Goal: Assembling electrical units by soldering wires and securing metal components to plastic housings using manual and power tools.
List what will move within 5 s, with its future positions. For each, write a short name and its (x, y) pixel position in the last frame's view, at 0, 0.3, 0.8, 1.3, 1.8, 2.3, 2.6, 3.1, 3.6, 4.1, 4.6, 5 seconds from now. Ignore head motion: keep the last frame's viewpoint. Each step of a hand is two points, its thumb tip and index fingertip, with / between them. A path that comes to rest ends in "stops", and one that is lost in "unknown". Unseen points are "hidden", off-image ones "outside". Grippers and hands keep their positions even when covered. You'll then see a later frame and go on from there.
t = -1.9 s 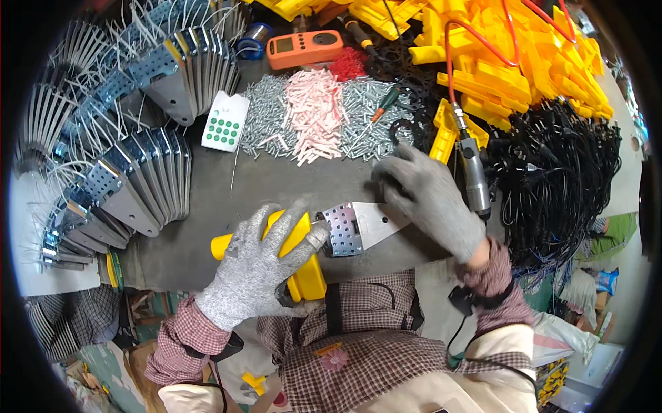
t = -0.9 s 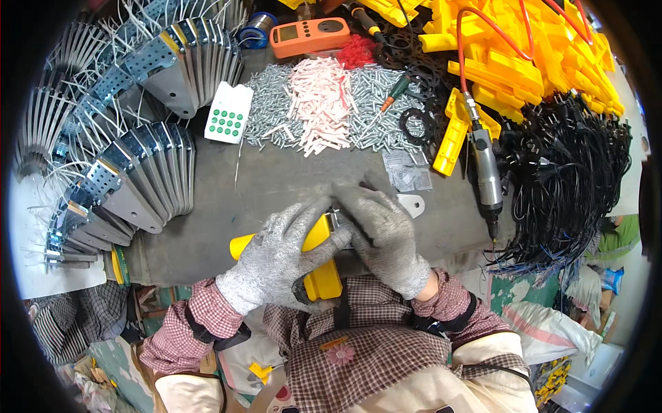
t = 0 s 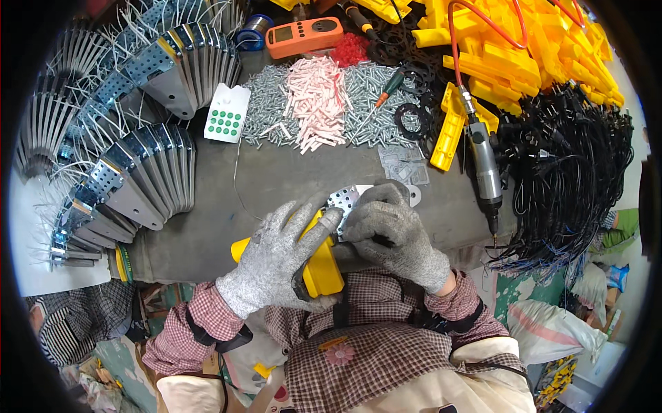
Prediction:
yellow T-shaped plastic housing: (308, 250) (310, 251) (312, 250) (315, 246) (310, 249) (310, 253) (310, 253) (311, 249) (312, 251) (352, 250) (337, 239) (332, 244)
perforated metal heating element with triangular plate: (359, 204) (360, 204) (366, 202) (367, 207) (363, 206) (362, 211) (364, 211) (359, 201) (360, 203) (403, 210) (380, 195) (381, 196)
silver pneumatic screwdriver with red hose: (486, 168) (486, 168) (486, 168) (487, 153) (460, 157) (437, 172) (435, 172) (441, 181) (435, 180) (472, 155) (491, 158) (481, 162)
left hand: (327, 300)/(337, 213) (327, 301)/(338, 213) (335, 294)/(351, 227) (342, 291)/(352, 225) (327, 292)/(347, 226) (326, 301)/(344, 229) (326, 299)/(344, 230) (336, 295)/(336, 213) (334, 295)/(333, 213) (370, 298)/(373, 222) (352, 286)/(325, 200) (339, 272)/(330, 218)
right hand: (357, 246)/(351, 235) (352, 243)/(349, 231) (357, 254)/(353, 242) (486, 179)/(507, 131) (489, 139)/(473, 109) (457, 149)/(450, 131) (459, 150)/(450, 132) (462, 156)/(451, 136) (458, 156)/(445, 139) (499, 135)/(466, 121) (501, 143)/(511, 116) (335, 231)/(297, 204)

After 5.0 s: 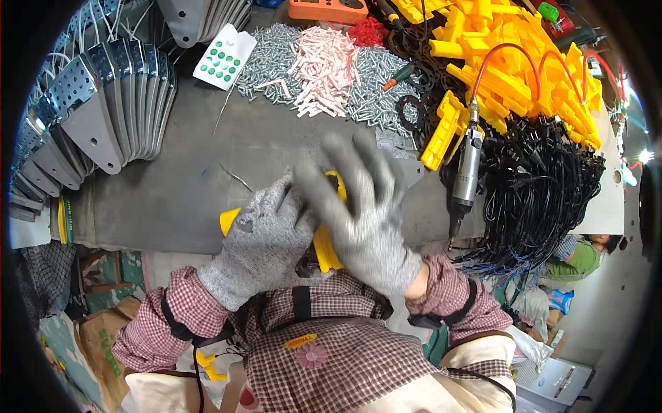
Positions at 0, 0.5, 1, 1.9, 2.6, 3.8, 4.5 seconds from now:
yellow T-shaped plastic housing: (313, 220) (315, 216) (314, 216) (299, 202) (296, 200) (295, 205) (290, 212)
perforated metal heating element with triangular plate: (374, 176) (376, 178) (379, 176) (375, 167) (372, 161) (366, 166) (357, 169)
dark green electric screwdriver: hidden hidden hidden hidden hidden (542, 0) (436, 146)
left hand: (314, 253)/(317, 190) (307, 261)/(321, 174) (316, 276)/(312, 171) (317, 269)/(316, 154) (321, 271)/(332, 185) (318, 257)/(333, 176) (307, 267)/(329, 186)
right hand: (324, 203)/(299, 161) (430, 149)/(449, 106) (461, 167)/(466, 142) (454, 170)/(478, 147) (471, 55)/outside unknown

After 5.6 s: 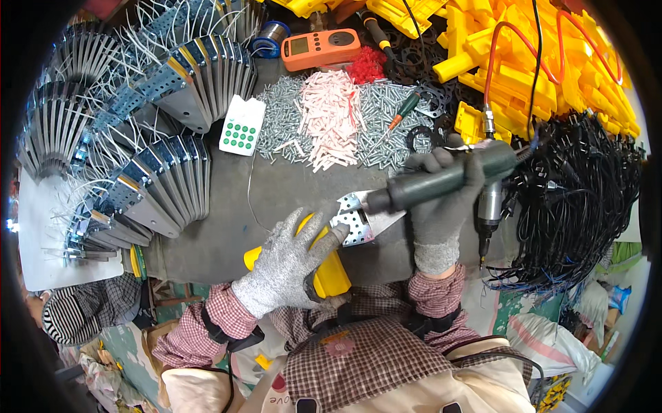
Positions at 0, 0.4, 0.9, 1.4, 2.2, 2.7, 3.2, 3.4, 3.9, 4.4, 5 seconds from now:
yellow T-shaped plastic housing: hidden hidden hidden hidden hidden hidden outside outside (292, 264) (287, 273) (309, 262)
dark green electric screwdriver: (440, 181) (444, 194) (445, 193) (441, 193) (436, 185) (435, 185) (430, 189) (439, 185) (439, 190) stops
left hand: (335, 298)/(339, 229) (338, 296)/(341, 221) (340, 294)/(339, 221) (328, 305)/(338, 246) unknown
right hand: (475, 157)/(460, 146) (475, 172)/(457, 160) (467, 169)/(454, 162) (462, 167)/(443, 152) (427, 172)/(405, 179) (425, 174)/(406, 164) (440, 166)/(414, 154) (450, 163)/(423, 157) (478, 166)/(451, 140) (482, 176)/(452, 139) (487, 177)/(453, 139)

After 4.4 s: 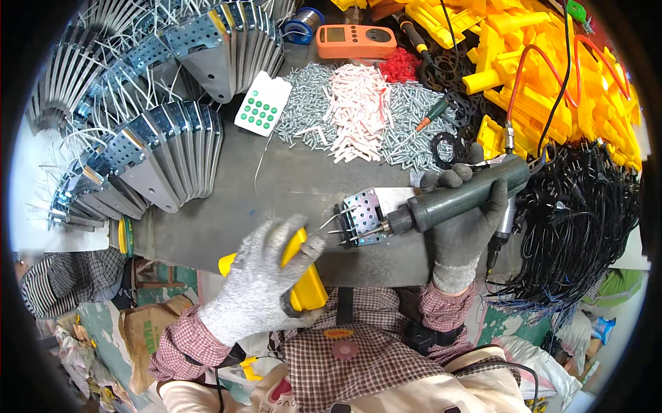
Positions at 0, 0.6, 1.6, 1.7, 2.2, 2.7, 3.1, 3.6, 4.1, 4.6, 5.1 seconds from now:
yellow T-shaped plastic housing: (293, 266) (321, 256) (328, 251) (328, 251) (326, 249) (325, 249) (338, 254) (306, 235) (369, 185) (362, 231) (377, 215)
perforated metal heating element with triangular plate: (380, 214) (381, 212) (380, 214) (381, 213) (384, 217) (383, 217) (385, 218) (294, 147) (285, 189) (278, 225) (292, 244)
dark green electric screwdriver: (460, 196) (459, 199) (453, 203) (455, 202) (461, 179) (456, 176) (452, 183) hidden hidden hidden hidden
left hand: (314, 313)/(320, 235) (334, 301)/(351, 226) (341, 296)/(356, 227) (341, 296)/(356, 227) (340, 296)/(356, 228) (340, 295)/(355, 229) (354, 301)/(356, 233) (269, 143)/(291, 135) (352, 227)/(339, 162) (336, 267)/(339, 239) (365, 132)/(372, 124)
right hand: (503, 186)/(477, 148) (507, 187)/(478, 148) (500, 183)/(471, 170) (500, 181)/(471, 168) (504, 161)/(475, 143) (497, 158)/(471, 148) (504, 171)/(472, 155) unknown

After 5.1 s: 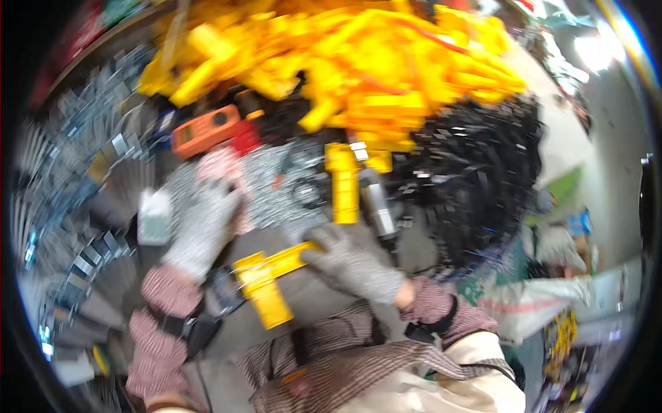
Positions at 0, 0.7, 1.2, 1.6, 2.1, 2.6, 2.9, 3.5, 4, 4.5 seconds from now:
yellow T-shaped plastic housing: (264, 276) (250, 290) stops
black power cord: hidden hidden (339, 180) (332, 170) (319, 145) (322, 153) (326, 153) (323, 153) (327, 153) (329, 154)
left hand: (234, 211)/(236, 201) (215, 200)/(216, 190) (217, 276)/(217, 270) (216, 297)/(216, 293) (247, 240)/(250, 220) (216, 240)/(225, 228) (230, 242)/(232, 229) (236, 251)/(236, 238) (238, 253)/(239, 237) (249, 249)/(248, 237)
right hand: (314, 269)/(307, 257) (521, 127)/(527, 110) (345, 133)/(360, 106) (334, 286)/(318, 256) (273, 247)/(260, 229) (258, 240)/(245, 225) (265, 242)/(256, 232) (257, 255)/(248, 237) (257, 254)/(251, 240) (265, 245)/(247, 222)

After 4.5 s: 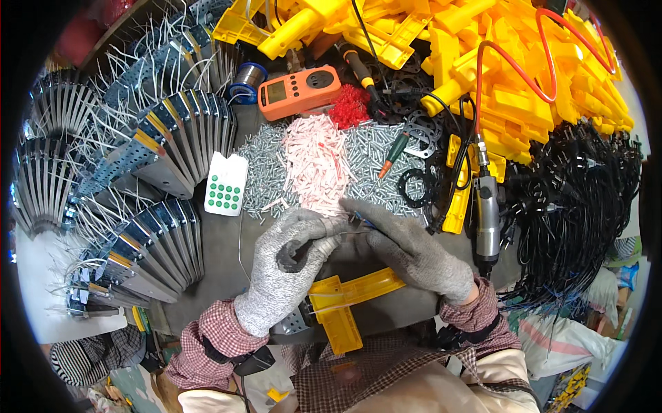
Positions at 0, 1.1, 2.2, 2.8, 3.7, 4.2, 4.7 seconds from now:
small pale pink insulating sleeve: hidden (340, 219) (345, 263) hidden hidden hidden hidden
small pale pink insulating sleeve: hidden (339, 228) (317, 239) (330, 231) (351, 217) hidden hidden
left hand: (342, 244)/(344, 230) (336, 237)/(338, 211) (325, 245)/(322, 229) (344, 250)/(349, 236) (353, 225)/(357, 207) (302, 192)/(314, 187) (320, 156)/(343, 133)
right hand: (362, 243)/(347, 211) (372, 229)/(368, 216) (359, 252)/(354, 246) (357, 251)/(340, 197) (380, 231)/(380, 163) (373, 234)/(368, 225) (365, 243)/(377, 232)

